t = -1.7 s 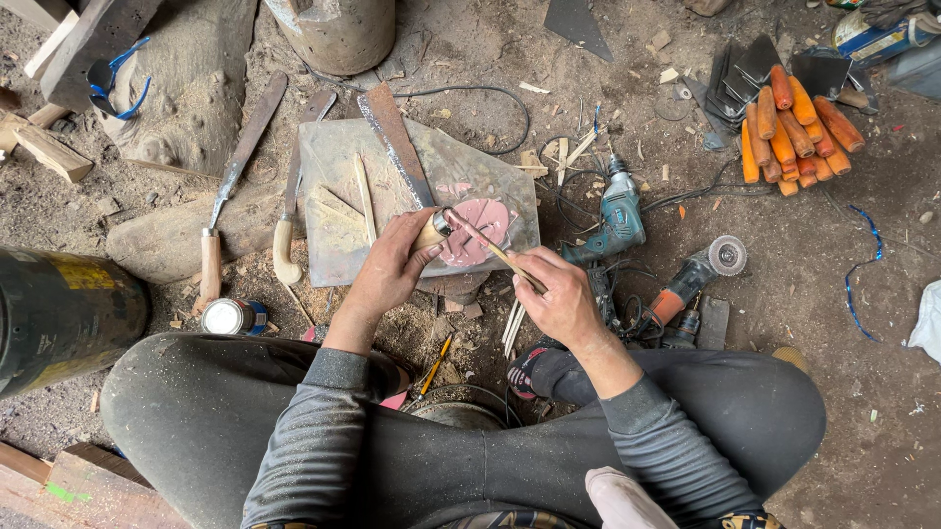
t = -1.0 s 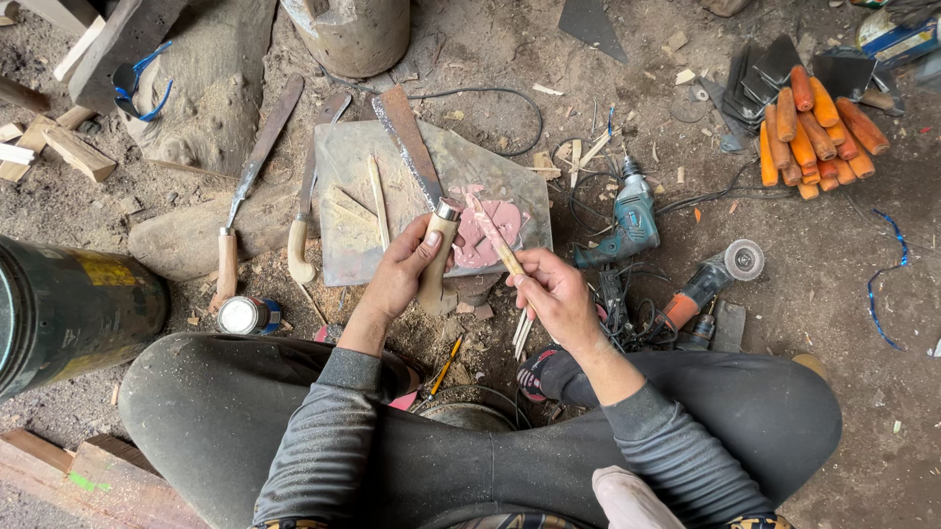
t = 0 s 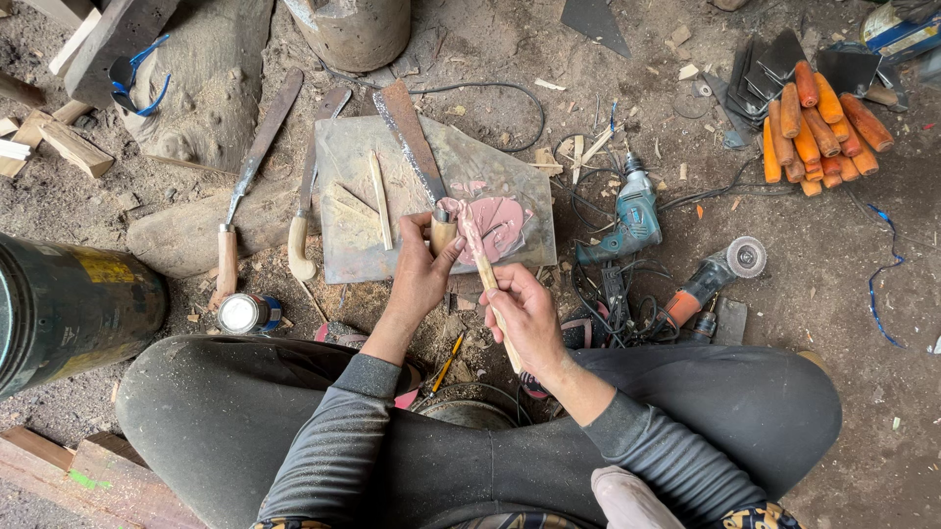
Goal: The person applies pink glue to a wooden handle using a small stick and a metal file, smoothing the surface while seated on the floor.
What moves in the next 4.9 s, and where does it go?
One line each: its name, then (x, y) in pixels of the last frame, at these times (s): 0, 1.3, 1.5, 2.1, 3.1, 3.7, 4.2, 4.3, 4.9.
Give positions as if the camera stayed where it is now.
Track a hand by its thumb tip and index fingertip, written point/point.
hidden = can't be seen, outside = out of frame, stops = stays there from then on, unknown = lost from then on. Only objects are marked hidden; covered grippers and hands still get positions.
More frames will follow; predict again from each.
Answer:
wooden handle with metal ferrule: (443, 235) (405, 229) (399, 218) (406, 213) (436, 240) stops
wooden glue stick with pink tip: (488, 282) (490, 249) (534, 249) (518, 271) (497, 254) (499, 255) (505, 257) (504, 258) (497, 255)
left hand: (460, 241)/(432, 218) (438, 236)/(412, 213) (425, 224)/(392, 206) (427, 223)/(400, 208) (459, 248)/(433, 226) (448, 246)/(423, 225) (457, 251)/(435, 222) stops
right hand: (490, 293)/(484, 282) (510, 288)/(508, 266) (545, 274)/(540, 257) (531, 286)/(530, 274) (515, 277)/(513, 256) (527, 287)/(522, 266) (524, 280)/(521, 261) (522, 284)/(520, 264) (511, 284)/(510, 266)

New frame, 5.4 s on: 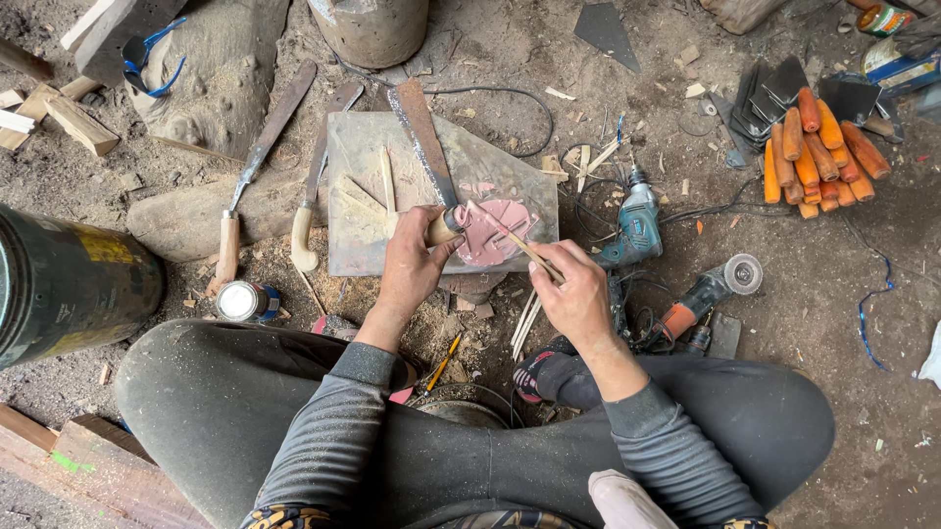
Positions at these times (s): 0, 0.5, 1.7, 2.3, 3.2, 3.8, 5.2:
wooden handle with metal ferrule: (440, 228) (423, 216) (232, 210) (128, 213) outside (107, 185) (399, 213)
wooden glue stick with pink tip: (520, 244) (525, 234) (542, 255) stops
rusty machete blade: (423, 140) (423, 140) (423, 140) (423, 140) (423, 140) (421, 133) (785, 148)
curved knife with pale hooked handle: (312, 184) (312, 184) (312, 184) (312, 184) (265, 162) (264, 171) (264, 171)
left hand: (462, 243)/(440, 213) (443, 226)/(422, 207) (263, 204)/(238, 202) (154, 184)/(143, 198) outside (129, 160)/(120, 164) (426, 227)/(400, 201)
right hand: (534, 267)/(534, 248) (537, 261)/(532, 246) (556, 193)/(550, 211) (472, 184)/(483, 173) (228, 226)/(240, 225) (429, 174)/(451, 154) (695, 164)/(721, 148)

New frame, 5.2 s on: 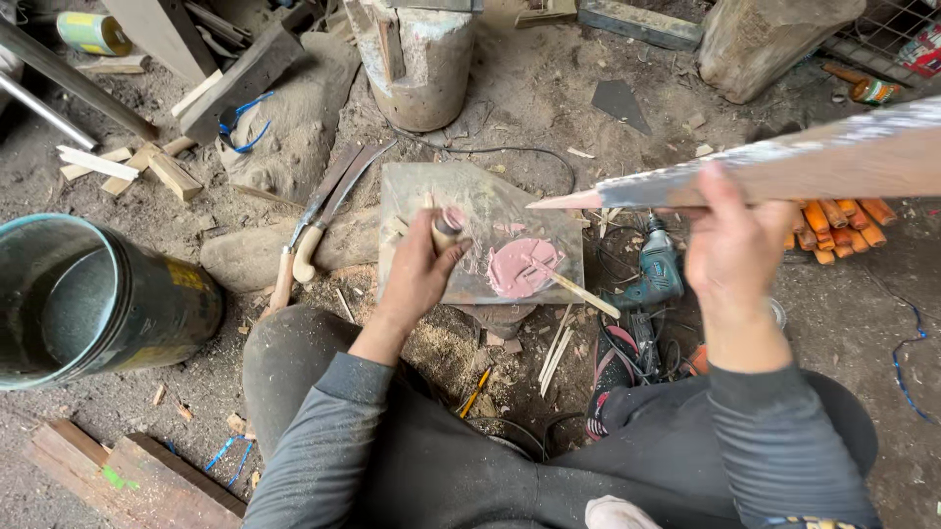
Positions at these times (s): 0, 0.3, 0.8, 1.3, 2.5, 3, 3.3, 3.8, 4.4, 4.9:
wooden handle with metal ferrule: (444, 231) (479, 250) (502, 257) (511, 257) (514, 253) (513, 254) (509, 250) stops
rusty machete blade: (794, 165) (848, 215) (863, 246) (851, 232) (871, 271) (813, 235) (787, 225) (789, 188) (804, 194) (779, 177)
left hand: (468, 244)/(445, 221) (506, 268)/(489, 231) (528, 281)/(520, 242) (538, 281)/(531, 240) (551, 278)/(538, 240) (544, 283)/(539, 238) (541, 280)/(536, 236) (533, 271)/(525, 234) stops
right hand: (713, 178)/(734, 164) (763, 218)/(798, 195) (699, 245)/(701, 248) (663, 239)/(670, 242) (751, 258)/(773, 249) (642, 239)/(646, 247) (625, 234)/(626, 240) (638, 214)/(638, 213) (675, 205)/(679, 207) (625, 212)/(623, 214)

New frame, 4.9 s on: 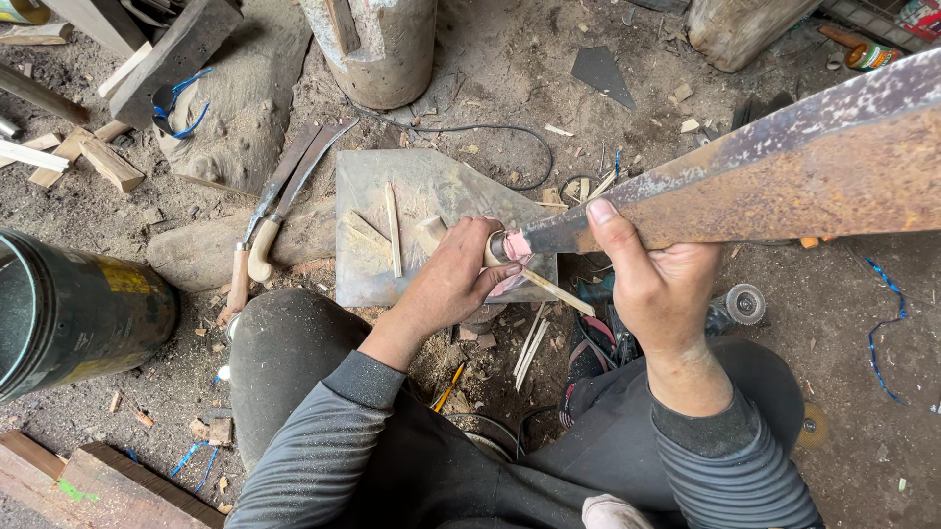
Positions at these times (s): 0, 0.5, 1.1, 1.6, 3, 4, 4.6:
wooden handle with metal ferrule: (476, 244) (476, 244) (497, 244) (496, 238) (447, 216) (385, 230) (359, 228)
rusty machete blade: (779, 173) (746, 187) (610, 62) (573, 54) (483, 93) (386, 118) (343, 118)
left hand: (513, 270)/(501, 227) (518, 273)/(502, 227) (519, 251)/(509, 218) (508, 251)/(501, 208) (480, 218)/(445, 187) (423, 226)/(380, 191) (400, 223)/(356, 193)
right hand: (605, 210)/(603, 212) (581, 219)/(578, 222) (549, 240)/(535, 203) (522, 256)/(503, 205) (565, 230)/(554, 189) (551, 256)/(521, 231) (548, 238)/(553, 237)

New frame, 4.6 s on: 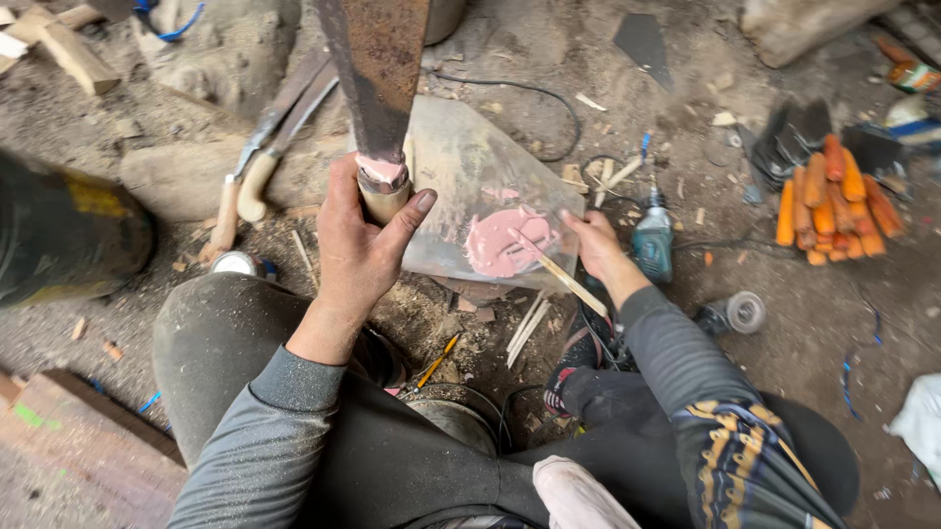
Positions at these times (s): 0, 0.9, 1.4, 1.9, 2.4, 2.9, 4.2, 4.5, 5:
wooden handle with metal ferrule: (384, 198) (136, 176) (201, 201) (392, 220) (411, 226) (527, 250) (508, 420) (508, 420) (502, 414)
rusty machete blade: (379, 59) outside (86, 135) (264, 139) (290, 137) (535, 118) (471, 218) (486, 236) (485, 251)
glass sheet with pink glue: (470, 194) (365, 169) (579, 120) (626, 158) (620, 174) stops
left hand: (432, 199)/(384, 156) (196, 173)/(110, 152) (241, 196)/(164, 168) (423, 226)/(382, 203) (445, 239)/(403, 207) (577, 271)/(546, 215) (436, 148)/(509, 118) (470, 220)/(536, 164) (492, 271)/(550, 214)
right hand: (567, 214)/(570, 212) (480, 210)/(470, 205) (656, 206)/(642, 188) (636, 230)/(622, 221) (627, 244)/(612, 251) (598, 293)/(557, 221) (498, 430)/(478, 381) (491, 431)/(470, 377) (481, 424)/(463, 370)

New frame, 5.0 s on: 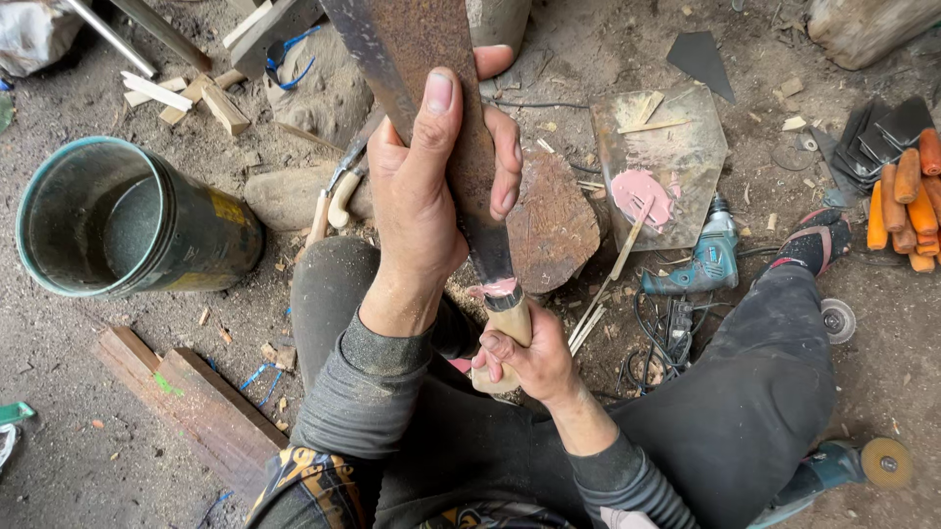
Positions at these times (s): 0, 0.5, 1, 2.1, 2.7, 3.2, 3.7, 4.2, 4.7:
wooden handle with metal ferrule: (509, 332) (538, 190) (520, 221) (469, 240) (468, 248) (433, 231) (282, 252) (204, 217) (237, 202)
rusty machete blade: (434, 88) (518, 51) (478, 101) (402, 57) (386, 43) (346, 92) (144, 189) (27, 202) (54, 200)
left hand: (430, 87)/(493, 69) (498, 21)/(558, 7) (510, 130)/(532, 122) (383, 59)/(423, 69) (352, 14)/(405, 52) (283, 19)/(344, 46) (16, 147)/(57, 163) outside/(2, 199) outside/(23, 178)
right hand: (486, 335)/(475, 296) (506, 188)/(518, 182) (507, 210)/(511, 200) (489, 255)/(486, 174) (481, 281)/(502, 182) (464, 257)/(490, 175) (411, 275)/(426, 236) (317, 311)/(284, 277) (332, 284)/(322, 258)

